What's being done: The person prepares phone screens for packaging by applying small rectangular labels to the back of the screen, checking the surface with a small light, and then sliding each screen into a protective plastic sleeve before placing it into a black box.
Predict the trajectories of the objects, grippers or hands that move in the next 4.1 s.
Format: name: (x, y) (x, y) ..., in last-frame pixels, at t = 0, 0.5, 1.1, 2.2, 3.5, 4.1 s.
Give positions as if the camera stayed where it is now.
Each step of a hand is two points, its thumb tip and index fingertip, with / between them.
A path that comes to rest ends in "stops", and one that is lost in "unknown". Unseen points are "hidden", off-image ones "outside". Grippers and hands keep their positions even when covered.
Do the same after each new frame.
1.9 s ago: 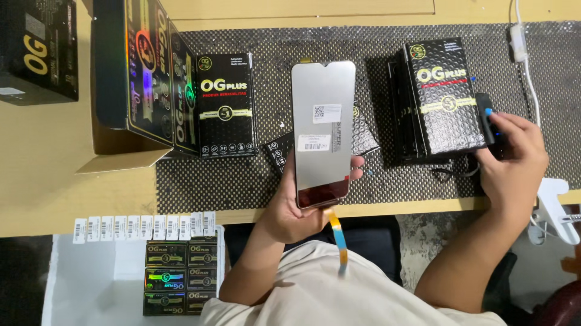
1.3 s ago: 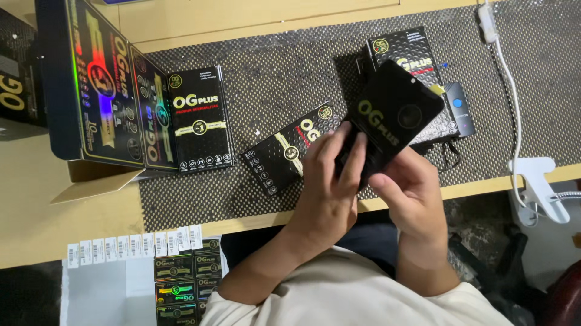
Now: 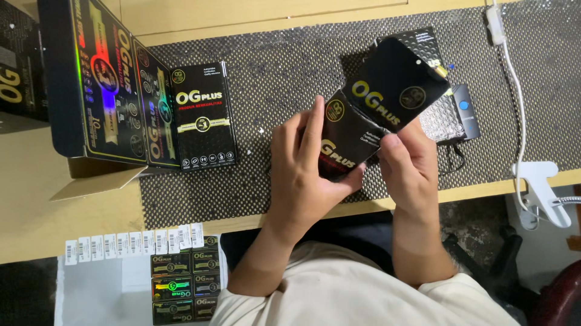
black OG Plus bubble sleeve: (340, 145) (343, 133) (234, 134) (196, 114) stops
black OG Plus bubble sleeve: (425, 50) (425, 50) (428, 85) (286, 171) (220, 156) (220, 156)
phone screen with flex cable: hidden hidden hidden (360, 166) (306, 121) (298, 117)
left hand: (363, 161)/(317, 100) (315, 184)/(264, 109) (260, 154)/(235, 120) (280, 186)/(291, 132) (307, 173)/(297, 123) (300, 171)/(297, 119)
right hand: (390, 137)/(375, 119) (351, 179)/(351, 147) (436, 93)/(462, 70) (366, 174)/(368, 181) (342, 151)/(334, 140) (299, 170)/(297, 152)

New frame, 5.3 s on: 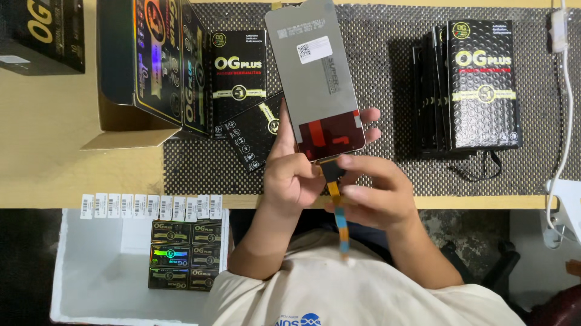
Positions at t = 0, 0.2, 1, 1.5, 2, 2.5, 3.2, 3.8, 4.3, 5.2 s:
phone screen with flex cable: (315, 81) (327, 89) (320, 83) (357, 107) (386, 114) (380, 130) (367, 79) (347, 82) (339, 83) (342, 85)
clear OG Plus protective film: hidden hidden hidden hidden (386, 112) (382, 128) (325, 179) (304, 231) (382, 226) (398, 222)
left hand: (324, 172)/(309, 78) (320, 170)/(311, 73) (329, 165)/(320, 80) (347, 178)/(349, 116) (346, 192)/(343, 168) (348, 197)/(343, 192) (343, 180)/(339, 158) (320, 164)/(292, 172) (337, 166)/(326, 159) (339, 167)/(328, 158)
right hand: (338, 195)/(344, 194) (334, 197)/(323, 198) (370, 244)/(364, 239) (383, 156)/(378, 111) (398, 134)/(384, 111) (445, 68)/(467, 68) (314, 229)/(317, 228) (319, 315)/(291, 319) (463, 271)/(468, 283) (488, 256)/(493, 255)

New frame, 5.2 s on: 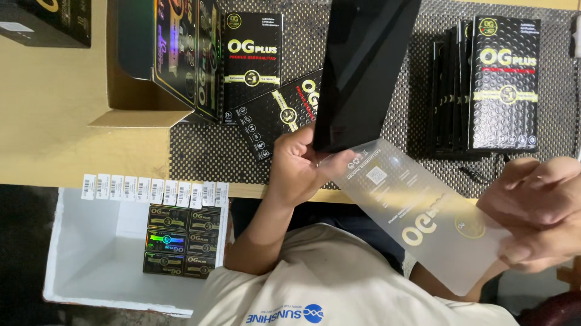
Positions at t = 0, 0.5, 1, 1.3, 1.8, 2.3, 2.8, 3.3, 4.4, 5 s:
phone screen with flex cable: (366, 68) (375, 64) (393, 73) (397, 93) (392, 87) (397, 91) (394, 92) (391, 82) (345, 71) (397, 88)
clear OG Plus protective film: (413, 214) (398, 226) (407, 125) (404, 95) (393, 105) (400, 93) (396, 93) (391, 82) (345, 71) (397, 88)
left hand: (355, 154)/(344, 144) (355, 154)/(347, 142) (361, 164)/(357, 142) (364, 168)/(370, 148) (367, 169)/(354, 161) (363, 171)/(359, 157) (359, 167)/(361, 156) (361, 171)/(356, 149) (338, 137)/(359, 122) (350, 156)/(375, 157)
right hand: (507, 251)/(513, 251) (555, 310)/(480, 292) (495, 115)/(518, 115) (536, 83)/(551, 87) (394, 179)/(359, 169) (424, 146)/(398, 126) (462, 105)/(448, 74) (391, 145)/(376, 125) (368, 126)/(360, 127) (447, 132)/(389, 110)

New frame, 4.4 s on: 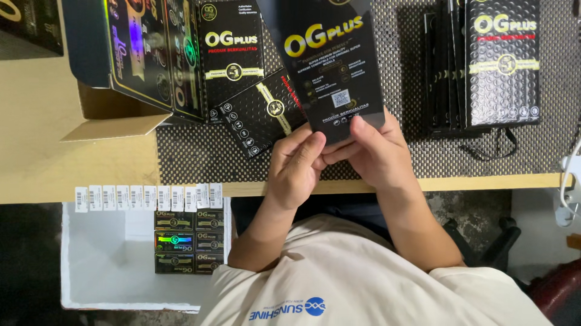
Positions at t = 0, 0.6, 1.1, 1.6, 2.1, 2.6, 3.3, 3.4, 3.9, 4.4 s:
phone screen with flex cable: (325, 59) (379, 74) (407, 97) (407, 94) (407, 96) (385, 76) (347, 69) (342, 72) (337, 82) (334, 100)
clear OG Plus protective film: (325, 59) (379, 74) (407, 97) (407, 94) (407, 96) (385, 76) hidden hidden hidden hidden
small white barcode label: (81, 199) (81, 199) (81, 199) (81, 199) (81, 199) (81, 199) (81, 199) (81, 199) (81, 199) (216, 191)
left hand: (323, 131)/(344, 113) (336, 150)/(363, 149) (348, 159)/(340, 178) (345, 154)/(358, 163) (344, 158)/(342, 177) (331, 152)/(308, 173) (335, 145)/(343, 92) (341, 170)/(336, 94) (333, 169)/(320, 104) (196, 235)/(187, 196)
right hand: (356, 115)/(347, 117) (437, 116)/(374, 97) (425, 60)/(422, 52) (480, 53)/(425, 8) (518, 25)/(437, 19) (419, 137)/(414, 81) (351, 151)/(426, 101) (359, 161)/(432, 97) (360, 180)/(378, 102) (329, 155)/(331, 147)

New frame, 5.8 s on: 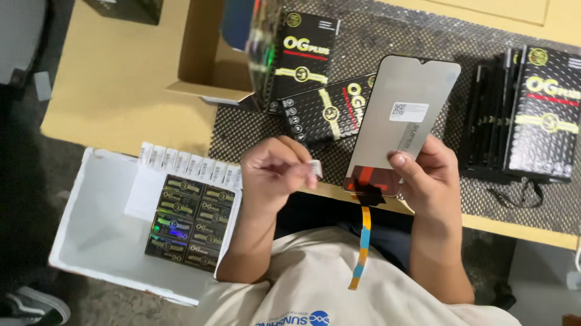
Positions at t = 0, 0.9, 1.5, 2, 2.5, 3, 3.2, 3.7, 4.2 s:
phone screen with flex cable: (399, 127) (421, 135) (412, 134) (417, 131) (420, 127) (419, 131) (416, 133) (427, 126) (423, 118)
small white barcode label: (314, 168) (352, 139) (360, 150) (388, 140) (410, 128) (396, 133) (395, 136) (400, 126) (428, 158)
left hand: (316, 169)/(299, 173) (349, 139)/(364, 143) (368, 157)/(370, 151) (397, 144)/(393, 130) (421, 128)/(414, 128) (415, 128)/(382, 83) (396, 127)/(395, 115) (398, 125)/(392, 116) (421, 151)/(420, 148)
right hand: (396, 159)/(396, 151) (416, 161)/(414, 154) (409, 160)/(408, 155) (407, 160)/(404, 156) (408, 149)/(406, 148) (410, 155)/(407, 154) (410, 159)/(407, 157) (408, 152)/(408, 154) (410, 147)/(409, 138)

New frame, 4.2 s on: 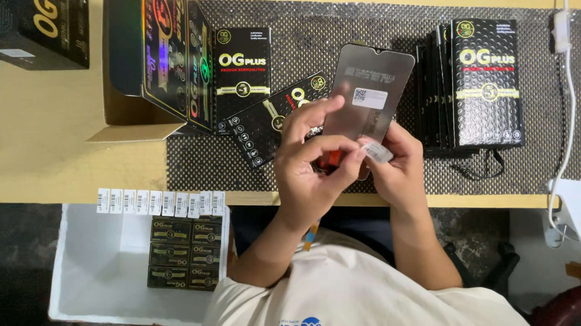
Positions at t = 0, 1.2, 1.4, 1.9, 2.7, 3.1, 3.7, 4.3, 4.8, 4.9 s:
phone screen with flex cable: (367, 110) (361, 120) (373, 113) (377, 120) (353, 128) (346, 137) (348, 141) (360, 139) stops
small white barcode label: (376, 151) (347, 127) (356, 121) (367, 130) (345, 139) (340, 148) (342, 152) (349, 147) stops
small black handheld scanner with light: hidden hidden hidden hidden hidden (532, 122) (524, 120) (524, 195) (428, 193) (429, 192)
left hand: (360, 148)/(358, 146) (332, 126)/(334, 114) (348, 162)/(352, 135) (367, 197)/(355, 134) (358, 214)/(355, 133) (367, 224)/(343, 145) (368, 230)/(338, 149) (367, 223)/(348, 148) (367, 217)/(349, 139) (366, 219)/(347, 138)
right hand: (360, 142)/(359, 132) (358, 146)/(357, 145) (368, 140)/(367, 135) (372, 135)/(382, 132) (398, 151)/(385, 108) outside (525, 157)/(526, 104) (499, 179)/outside (411, 192)/(421, 185) (412, 190)/(423, 187)

